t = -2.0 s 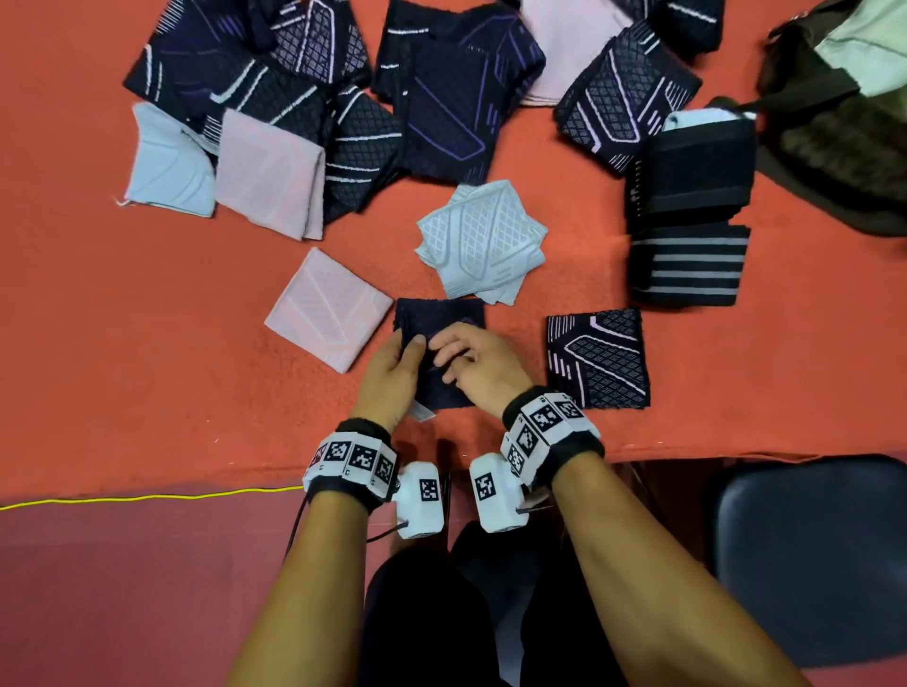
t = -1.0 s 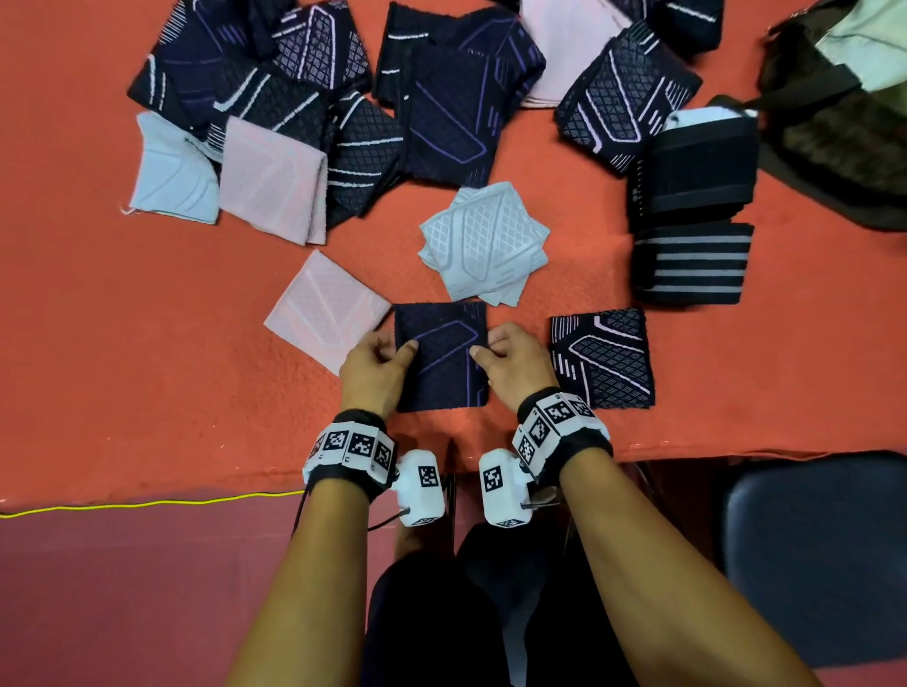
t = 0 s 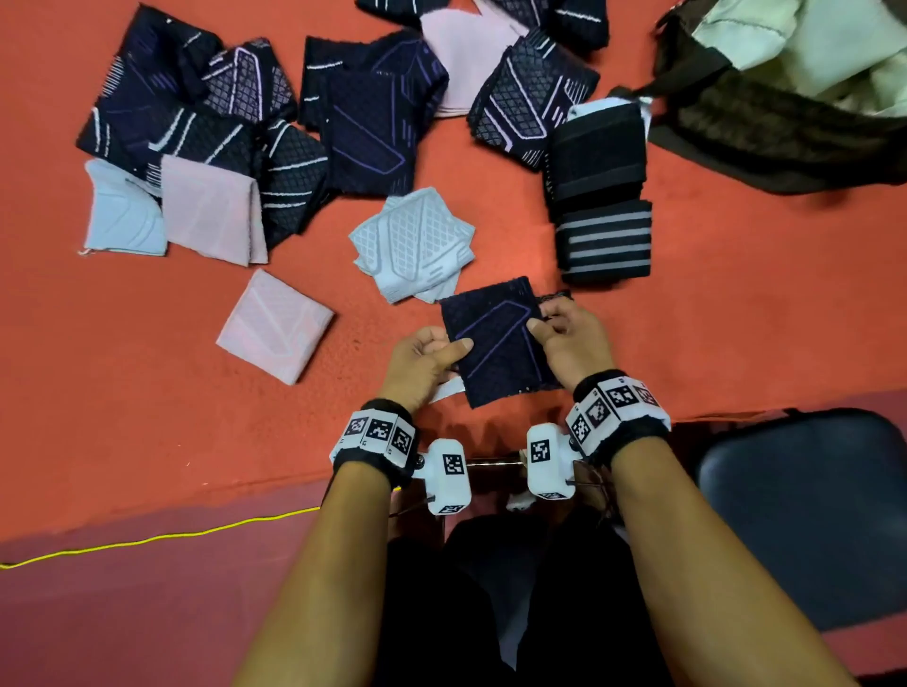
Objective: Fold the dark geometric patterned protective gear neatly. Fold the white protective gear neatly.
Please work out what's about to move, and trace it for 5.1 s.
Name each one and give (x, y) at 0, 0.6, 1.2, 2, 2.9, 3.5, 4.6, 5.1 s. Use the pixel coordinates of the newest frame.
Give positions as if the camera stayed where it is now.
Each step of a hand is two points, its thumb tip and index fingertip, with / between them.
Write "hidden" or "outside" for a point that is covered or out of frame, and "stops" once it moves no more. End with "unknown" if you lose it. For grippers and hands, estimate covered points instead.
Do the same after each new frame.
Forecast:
navy sleeve with purple lines: (497, 340) (564, 340) (510, 329) stops
white patterned sleeve: (412, 244) (412, 244) (412, 244) (397, 270) (393, 315) (396, 309) (420, 328) (447, 334)
left hand: (468, 347)/(449, 350) (499, 348)/(495, 341) (433, 310)/(417, 312) (380, 335)/(384, 308) (379, 361)/(374, 361) (377, 338)/(364, 332) (445, 357)/(449, 319) (393, 347)/(366, 312)
right hand: (528, 319)/(530, 317) (567, 340)/(582, 339) (492, 301)/(487, 297) (449, 293)/(438, 282) (435, 328)/(436, 331) (447, 324)/(437, 288) (441, 355)/(476, 295) (504, 337)/(512, 328)

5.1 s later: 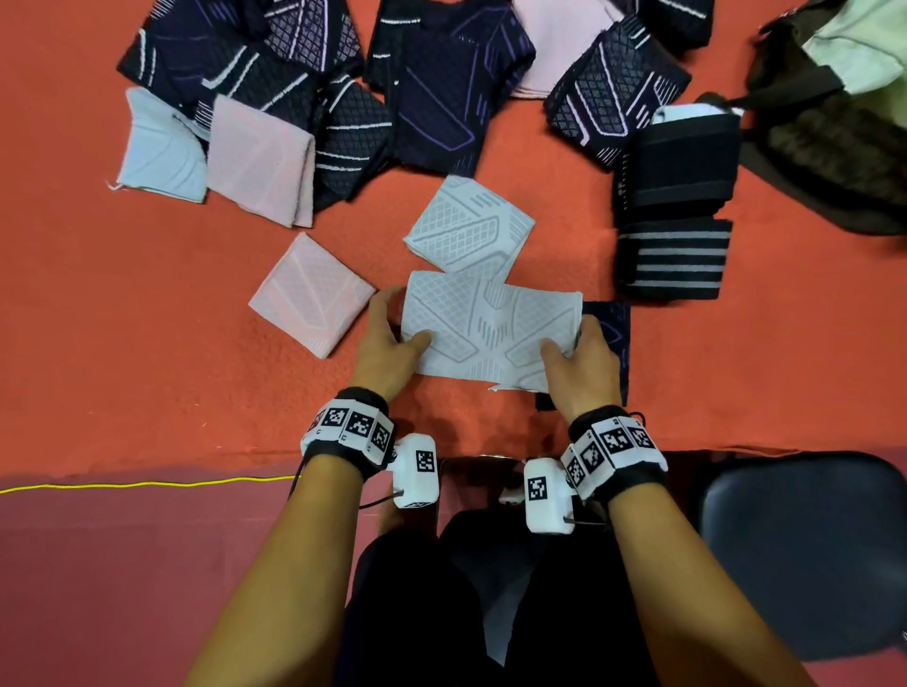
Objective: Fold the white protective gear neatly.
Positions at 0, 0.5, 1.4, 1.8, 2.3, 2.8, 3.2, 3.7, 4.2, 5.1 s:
white patterned sleeve: (492, 330) (451, 340) (433, 343) (465, 328) (475, 323) (477, 327) (476, 339) (477, 338) (473, 337) (589, 349)
left hand: (433, 335)/(408, 294) (395, 357)/(385, 330) (389, 348)/(396, 334) (477, 335)/(462, 352) (499, 362)/(494, 353) (500, 353)/(498, 352) (435, 329)/(429, 326) (450, 340)/(450, 339) (447, 350)/(455, 315) (548, 350)/(542, 338)
right hand: (552, 342)/(560, 333) (530, 339)/(553, 306) (455, 376)/(439, 323) (486, 306)/(472, 311) (507, 323)/(515, 315) (512, 324)/(515, 313) (523, 327)/(514, 326) (513, 337)/(503, 313) (518, 319)/(512, 289) (631, 340)/(647, 329)

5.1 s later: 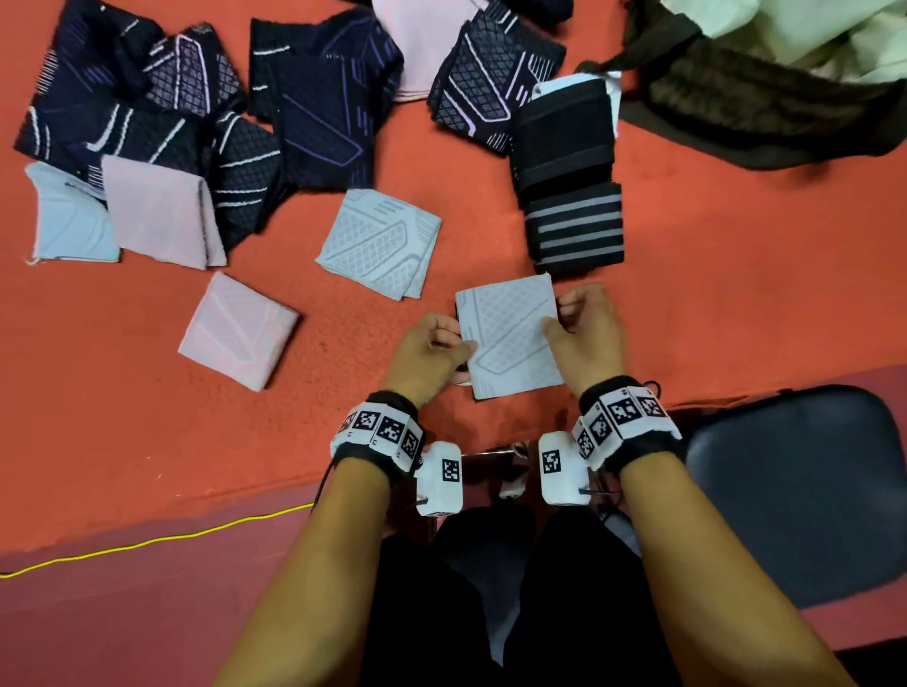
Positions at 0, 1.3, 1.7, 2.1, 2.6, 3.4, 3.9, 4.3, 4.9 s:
white patterned sleeve: (509, 336) (471, 303) (468, 282) (472, 247) (472, 239) (459, 242) stops
white patterned sleeve with tag: (380, 244) (380, 244) (380, 244) (380, 244) (380, 239) (360, 291) (360, 312) (363, 334) (331, 300)
left hand: (472, 345)/(463, 334) (436, 310)/(435, 305) (433, 285)/(433, 279) (439, 256)/(434, 247) (383, 262)/(376, 255) (332, 323)/(335, 334) (330, 331)/(345, 326) (306, 338)/(306, 308) (296, 305)/(313, 309)
right hand: (550, 320)/(562, 306) (509, 304)/(512, 290) (516, 309)/(517, 292) (526, 284)/(521, 264) (493, 279)/(482, 284) (362, 345)/(365, 284) (376, 330)/(380, 335) (400, 314)/(413, 321) (398, 315)/(400, 308)

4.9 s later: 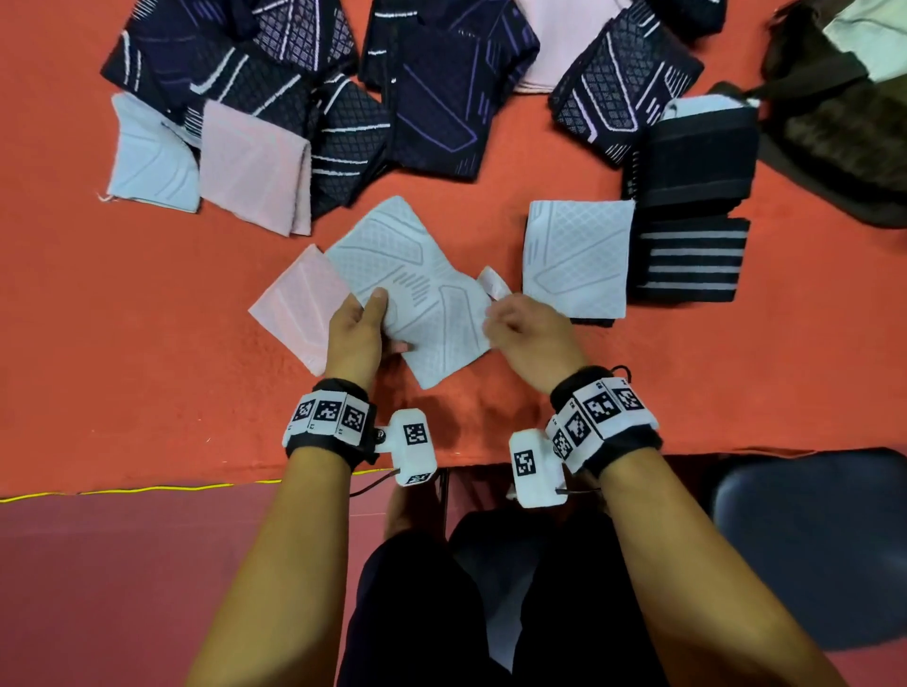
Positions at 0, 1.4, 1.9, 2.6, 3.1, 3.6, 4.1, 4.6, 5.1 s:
white patterned sleeve with tag: (415, 292) (472, 342) (469, 345) (484, 377) (444, 377) (434, 356) (422, 348) (458, 334) (485, 344)
left hand: (380, 292)/(393, 297) (394, 328)/(397, 353) (500, 349)/(499, 324) (470, 364)/(487, 332) (421, 340)/(430, 329) (373, 369)/(360, 370) (363, 363)/(351, 367) (466, 358)/(454, 354) (472, 350)/(477, 340)
right hand: (487, 320)/(487, 311) (559, 355)/(562, 361) (517, 352)/(514, 348) (524, 335)/(497, 327) (465, 326)/(485, 339) (493, 325)/(486, 305) (435, 360)/(420, 333) (481, 314)/(467, 337) (508, 338)/(512, 348)

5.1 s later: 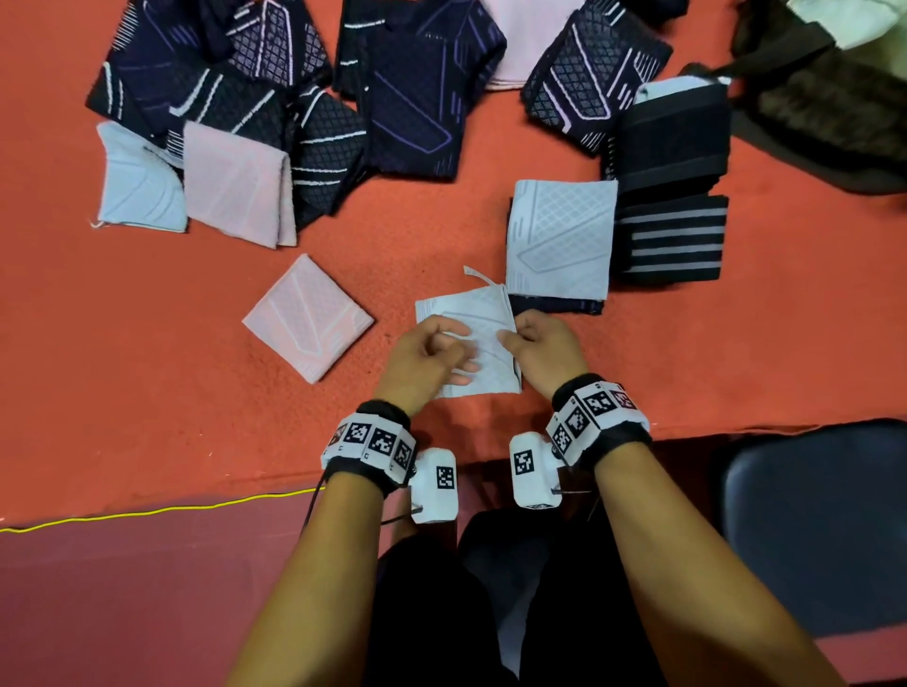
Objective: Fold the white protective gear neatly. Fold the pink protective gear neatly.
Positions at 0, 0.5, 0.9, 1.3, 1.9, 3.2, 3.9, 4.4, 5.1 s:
white patterned sleeve with tag: (475, 340) (459, 345) (465, 343) (463, 344) (463, 344) (553, 235) stops
pink sleeve: (308, 317) (308, 317) (308, 317) (308, 317) (308, 317) hidden hidden (306, 317) (394, 297)
left hand: (463, 347)/(466, 337) (438, 332)/(421, 294) (443, 332)/(415, 300) (426, 328)/(417, 314) (450, 366)/(440, 314) (519, 284)/(524, 217) (438, 292)/(436, 256) (288, 349)/(260, 331) (380, 322)/(361, 309)
right hand: (498, 333)/(503, 342) (482, 329)/(490, 349) (492, 324)/(510, 339) (490, 337)/(504, 337) (492, 335)/(508, 340) (608, 256)/(621, 230) (526, 271)/(508, 265) (375, 331)/(359, 308) (446, 312)/(441, 289)

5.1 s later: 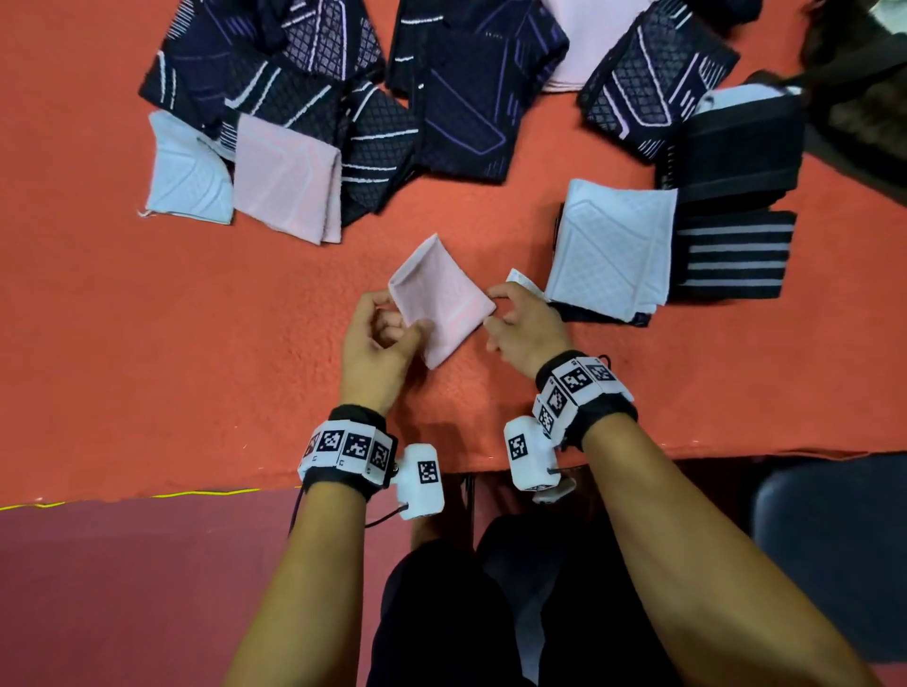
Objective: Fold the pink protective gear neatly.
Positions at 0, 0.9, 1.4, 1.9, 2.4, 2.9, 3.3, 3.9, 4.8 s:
pink sleeve: (439, 300) (459, 341) (459, 346) (460, 346) (453, 339) (444, 253) (460, 320) (473, 341) (476, 351)
left hand: (424, 325)/(406, 311) (413, 377)/(436, 363) (419, 354)/(427, 335) (436, 375)/(429, 336) (425, 351)/(410, 319) (406, 290)/(399, 276) (439, 360)/(439, 356) (453, 362)/(441, 391) (471, 378)/(458, 370)
right hand: (489, 317)/(483, 293) (539, 332)/(503, 333) (489, 337)/(470, 332) (493, 343)/(493, 308) (477, 335)/(480, 334) (493, 282)/(495, 281) (499, 337)/(503, 340) (508, 355)/(507, 353) (499, 352)/(517, 384)

